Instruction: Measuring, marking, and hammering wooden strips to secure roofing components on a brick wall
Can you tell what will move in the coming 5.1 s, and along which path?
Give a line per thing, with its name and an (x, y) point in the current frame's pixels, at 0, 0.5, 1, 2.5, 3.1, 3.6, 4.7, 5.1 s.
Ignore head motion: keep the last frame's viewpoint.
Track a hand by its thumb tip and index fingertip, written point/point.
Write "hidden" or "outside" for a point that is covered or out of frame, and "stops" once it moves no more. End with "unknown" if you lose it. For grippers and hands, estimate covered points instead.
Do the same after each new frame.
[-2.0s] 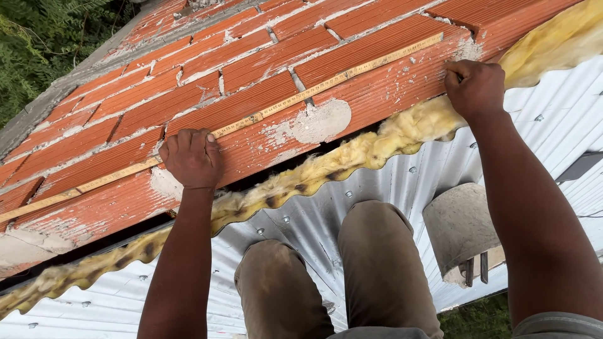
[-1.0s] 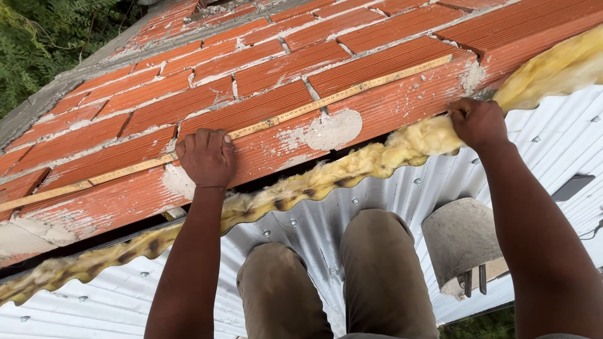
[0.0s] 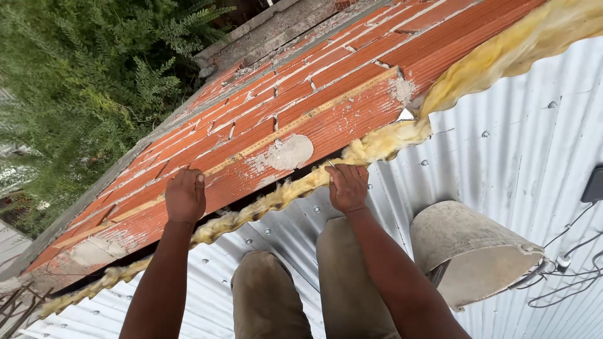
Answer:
wooden folding ruler: (226, 163) (245, 247) (228, 229) (229, 209) outside outside outside outside
small metal nail: (332, 165) (328, 165) (323, 166) (312, 172) (318, 173) (360, 195) outside outside
left hand: (198, 176)/(200, 177) (217, 268)/(210, 276) (217, 246)/(214, 242) (201, 237)/(209, 225) outside outside outside outside
right hand: (331, 175)/(326, 167) (330, 175)/(323, 169) (322, 178)/(320, 172) (321, 187)/(314, 180) (322, 188)/(318, 180) (350, 203)/(342, 192) outside outside

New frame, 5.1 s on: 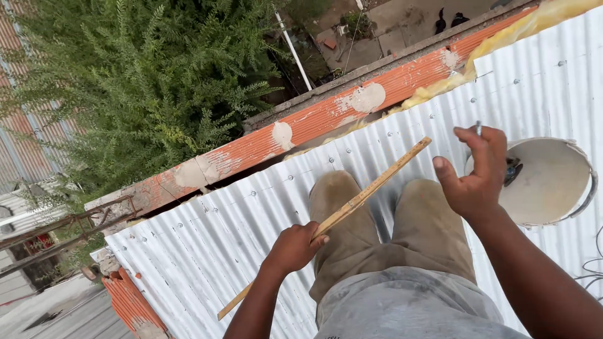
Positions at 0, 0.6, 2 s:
wooden folding ruler: (330, 223) (433, 285) (548, 338)
left hand: (328, 239)/(313, 241) (429, 320)/(406, 300) outside
right hand: (436, 169)/(456, 134) (465, 284)/(464, 270) (552, 286)/(534, 286)

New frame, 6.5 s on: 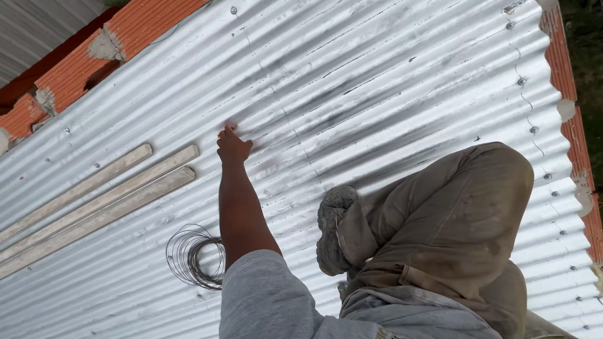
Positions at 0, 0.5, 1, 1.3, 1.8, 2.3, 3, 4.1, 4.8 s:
red carpenter pencil: (232, 127) (234, 123) (347, 108) (583, 231) outside outside hidden outside outside
left hand: (251, 141)/(229, 128) (235, 138)/(231, 124) (348, 117)/(346, 95) (594, 218)/(586, 213) outside outside/(596, 169) (602, 183)/(594, 172) (599, 184)/(594, 173) (597, 184)/(591, 173)

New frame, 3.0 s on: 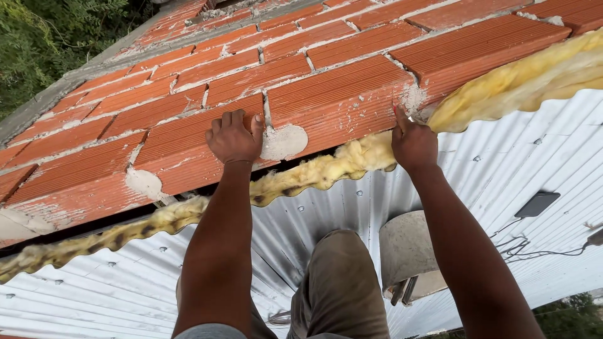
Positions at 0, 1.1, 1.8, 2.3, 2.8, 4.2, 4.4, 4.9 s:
red carpenter pencil: hidden (425, 91) (422, 94) (383, 170) (336, 262) (245, 177) stops
left hand: (259, 118)/(243, 115) (260, 119)/(245, 116) (260, 119)/(245, 117) (259, 119)/(245, 118) (254, 123)/(240, 119) (61, 260)/(33, 262) (58, 257)/(36, 272) (52, 264)/(43, 274)
right hand: (400, 126)/(396, 108) (428, 104)/(428, 89) (426, 106)/(422, 94) (425, 125)/(416, 120) (333, 292)/(327, 278) (237, 194)/(237, 179) stops

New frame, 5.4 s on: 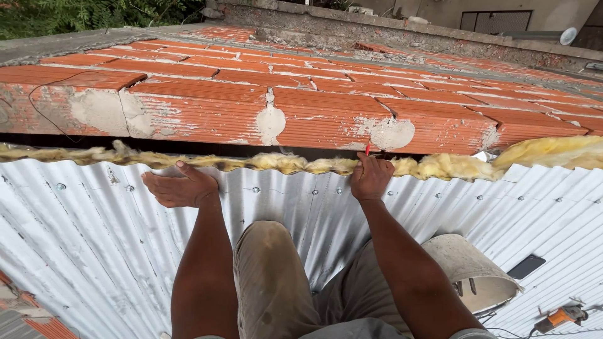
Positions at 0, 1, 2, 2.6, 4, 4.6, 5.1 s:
left hand: (179, 163)/(148, 173) (184, 160)/(147, 173) (185, 177)/(169, 196) (190, 175)/(169, 195) stops

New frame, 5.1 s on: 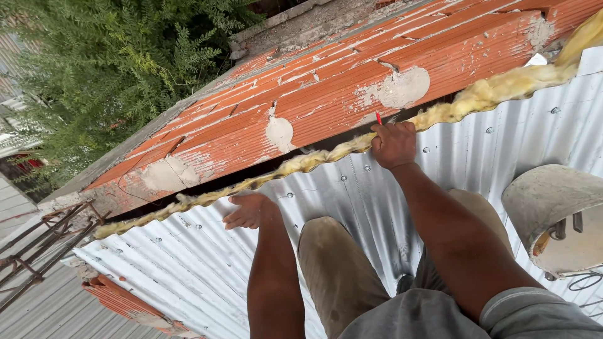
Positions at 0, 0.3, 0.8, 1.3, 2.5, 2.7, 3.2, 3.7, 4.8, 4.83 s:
red carpenter pencil: (379, 120) (379, 119) (379, 117) (378, 122) (376, 125) (376, 127) (382, 124) (528, 301) hidden hidden
left hand: (229, 198)/(226, 219) (231, 197)/(226, 218) (233, 196)/(226, 218) (232, 201)/(225, 222) (226, 207)/(222, 229) (225, 207)/(221, 230) (226, 210)/(222, 232) (284, 246)/(262, 238) (358, 318)/(340, 296) (358, 318)/(339, 296)
right hand: (378, 134)/(374, 129) (378, 133)/(374, 129) (378, 130)/(372, 127) (378, 136)/(372, 131) (379, 142)/(372, 136) (378, 143)/(371, 135) (380, 146)/(372, 133) (521, 319)/(510, 304) (512, 266)/(519, 252) (511, 265)/(517, 253)

